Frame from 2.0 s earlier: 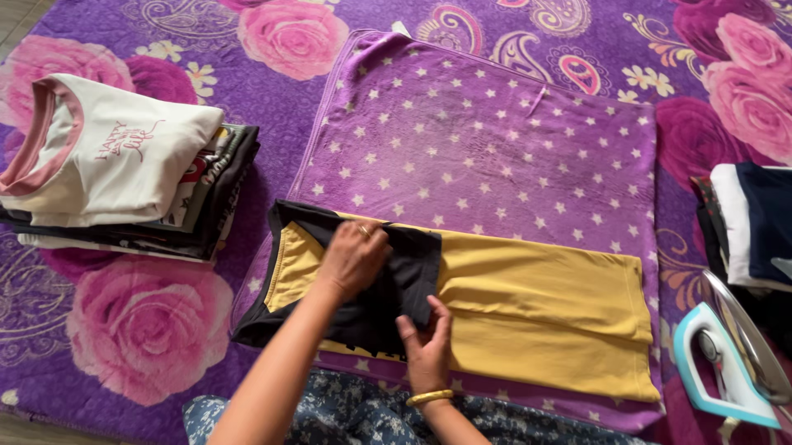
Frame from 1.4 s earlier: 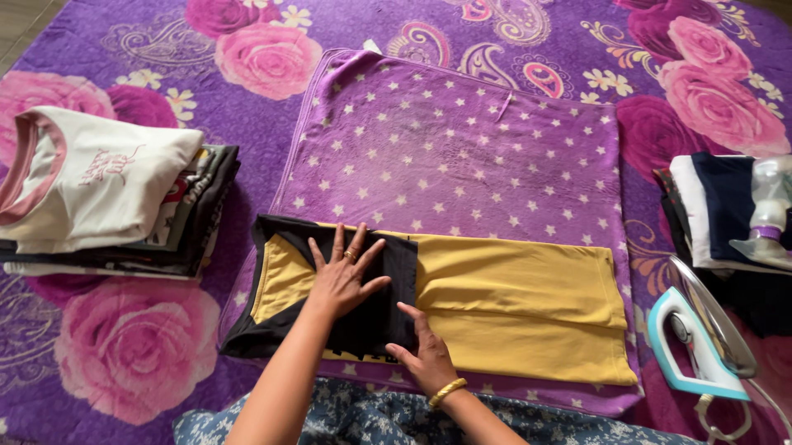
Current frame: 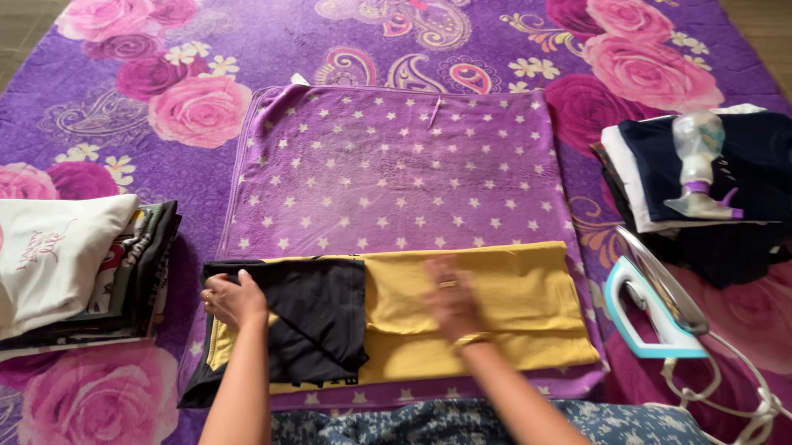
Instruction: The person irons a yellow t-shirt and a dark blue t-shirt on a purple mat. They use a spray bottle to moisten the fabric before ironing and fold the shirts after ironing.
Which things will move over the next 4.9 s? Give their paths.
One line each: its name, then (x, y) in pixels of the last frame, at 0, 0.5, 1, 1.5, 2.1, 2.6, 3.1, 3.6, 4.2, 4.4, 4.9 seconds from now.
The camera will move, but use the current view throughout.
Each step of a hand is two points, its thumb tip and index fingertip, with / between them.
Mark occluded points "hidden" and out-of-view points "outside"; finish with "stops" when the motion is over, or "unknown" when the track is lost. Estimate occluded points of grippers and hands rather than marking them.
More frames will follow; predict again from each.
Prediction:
yellow t-shirt with black sleeves: (396, 319) (376, 315) (382, 317) (380, 319) (384, 323) (378, 322) (369, 319) (319, 336) (282, 340) (284, 331) (287, 333)
left hand: (241, 271)/(219, 277) (214, 266)/(187, 265) (349, 306)/(348, 275) (363, 326)/(353, 290) (370, 346)/(366, 338) (449, 302)/(444, 267) (510, 306)/(506, 293) (297, 284)/(326, 284) (211, 337)/(200, 310) (204, 339)/(183, 318) (292, 306)/(283, 274)
right hand: (428, 290)/(426, 263) (522, 233)/(540, 213) (336, 359)/(356, 353) (380, 348)/(380, 343) (484, 326)/(479, 324) (491, 267)/(511, 242) (527, 284)/(539, 283) (297, 318)/(305, 303) (338, 336)/(335, 306) (339, 338)/(342, 298) (334, 304)/(348, 268)

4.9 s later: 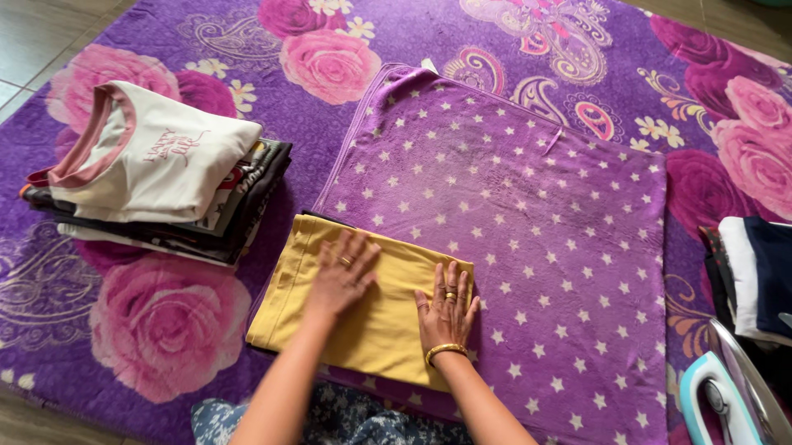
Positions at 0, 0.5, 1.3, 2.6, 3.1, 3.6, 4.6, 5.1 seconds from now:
yellow t-shirt with black sleeves: (365, 300) (374, 289) (387, 297) (479, 300) (465, 294) (496, 303) (476, 297) (485, 293)
blue and white iron: (728, 393) (728, 393) (728, 393) (728, 393) (728, 393) (715, 396) (506, 359) (452, 336)
left hand: (375, 278)/(378, 245) (320, 207)/(313, 204) (469, 378)/(476, 365) (568, 282)/(562, 265) (578, 269)/(581, 267) (531, 271)/(531, 253) (386, 311)/(377, 314) (385, 313)/(380, 316)
right hand: (419, 291)/(441, 263) (463, 252)/(471, 254) (482, 260)/(494, 247) (540, 343)/(576, 323) (524, 372)/(559, 347) (651, 382)/(653, 381) (504, 359)/(527, 347) (440, 339)/(471, 328)

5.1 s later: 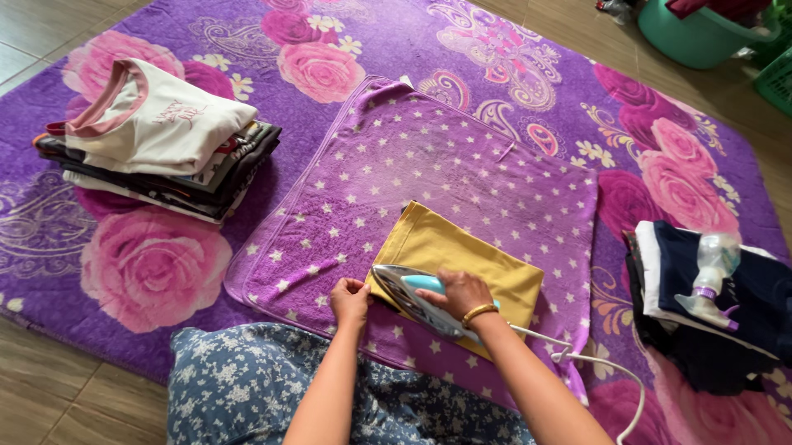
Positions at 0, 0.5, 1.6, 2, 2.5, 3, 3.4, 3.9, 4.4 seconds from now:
yellow t-shirt with black sleeves: (458, 269) (453, 281) (455, 266) (458, 271) (444, 268) (472, 275) (533, 240) (548, 161) (467, 255)
blue and white iron: (427, 299) (444, 271) (515, 279) (562, 315) (571, 328) stops
left hand: (368, 283)/(364, 285) (369, 286)/(364, 288) (435, 266)/(429, 236) (472, 276)/(467, 249) (527, 304)/(526, 300) (514, 233)/(513, 231) (497, 195)/(509, 192) (515, 115)/(521, 119) (425, 306)/(425, 304)
right hand: (417, 295)/(443, 291) (435, 258)/(464, 260) (524, 247)/(542, 262) (574, 279)/(590, 301) (514, 318)/(536, 316) (548, 292)/(544, 287) (620, 232)/(600, 218) (621, 144)/(607, 129) (501, 317)/(487, 306)

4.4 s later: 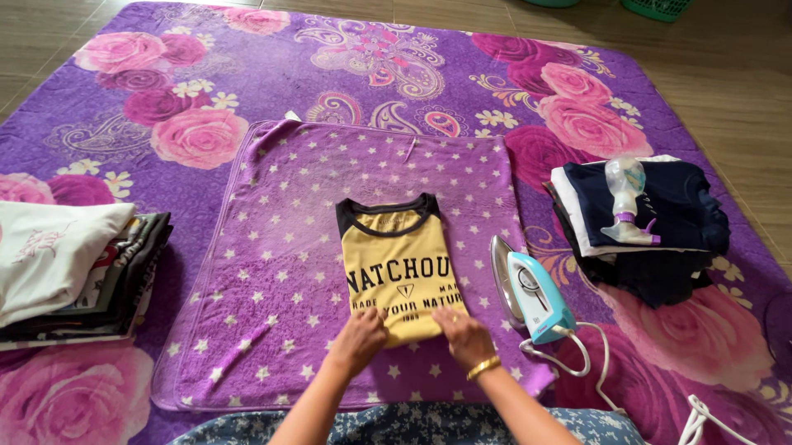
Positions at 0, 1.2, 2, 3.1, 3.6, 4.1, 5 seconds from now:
yellow t-shirt with black sleeves: (398, 268) (402, 276) (405, 272) (394, 277) (398, 277) (404, 275) (418, 276)
blue and white iron: (530, 292) (386, 295) (374, 272) (437, 277) (426, 256) (450, 344) (487, 228)
left hand: (374, 335)/(375, 333) (366, 342)/(364, 343) (362, 339)/(362, 341) (356, 335)/(354, 338) (359, 333)/(358, 335) (361, 326)/(355, 331) (376, 261)/(360, 261)
right hand: (451, 314)/(435, 309) (379, 278)/(377, 256) (369, 255)/(374, 237) (441, 259)/(448, 241) (432, 239)/(431, 226) (459, 347)/(441, 319) (436, 308)/(441, 290)

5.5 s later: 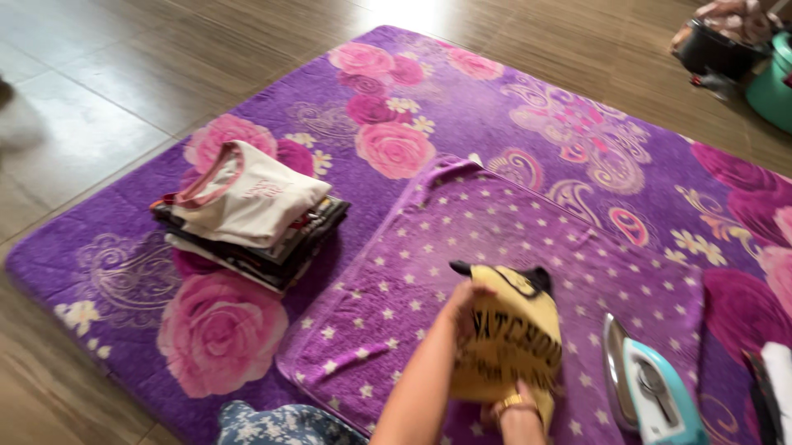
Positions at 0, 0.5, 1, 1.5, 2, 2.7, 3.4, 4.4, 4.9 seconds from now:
yellow t-shirt with black sleeves: (507, 340) (326, 132) (293, 207) (269, 209) hidden hidden hidden hidden (241, 184)
blue and white iron: (650, 389) (650, 389) (650, 389) (650, 389) (650, 389) (650, 389) (650, 389) (650, 389) (621, 372)
dark blue t-shirt: outside outside outside outside outside outside outside outside (537, 249)
left hand: (491, 287)/(496, 287) (249, 92)/(255, 87) (243, 199)/(214, 198) (262, 190)/(238, 169) unknown
right hand: (527, 361)/(513, 350) (409, 133)/(399, 131) (329, 177)/(336, 184) (324, 195)/(338, 176) (387, 202)/(398, 184) (777, 379)/outside outside/(767, 425) (732, 407)/(716, 393) (624, 356)/(641, 350)

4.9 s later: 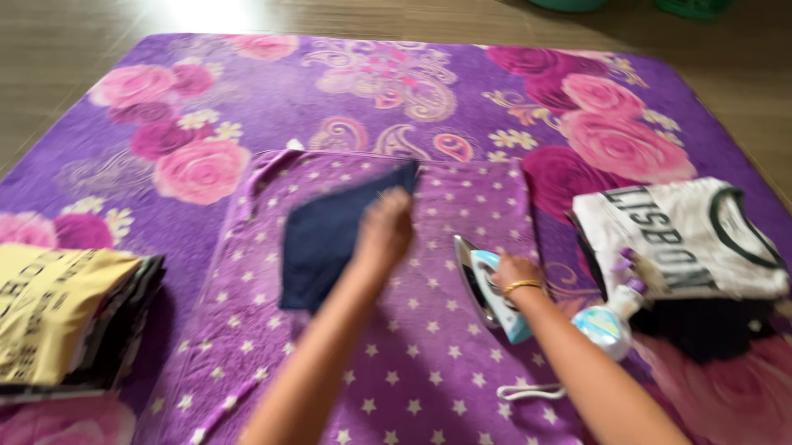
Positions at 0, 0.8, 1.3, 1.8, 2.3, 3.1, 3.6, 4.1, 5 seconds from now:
blue and white iron: (491, 290) (539, 272) (528, 302) stops
dark blue t-shirt: (337, 237) (398, 302) (402, 313) (355, 303) (371, 306) (294, 363) (271, 402) (253, 357) (301, 241)
left hand: (399, 208)/(402, 212) (353, 306)/(336, 296) (352, 328)/(344, 309) (397, 372)/(355, 317) (262, 304)/(264, 296) (281, 427)/(269, 417) (122, 428)/(124, 412) (32, 321)/(30, 304) (144, 348)/(162, 338)
right hand: (493, 273)/(505, 261) (490, 265)/(494, 269) (373, 302)/(385, 305) (398, 285)/(386, 280) (544, 228)/(512, 220) (395, 365)/(393, 350) (293, 384)/(291, 358) (462, 347)/(461, 334) (471, 279)/(469, 270)

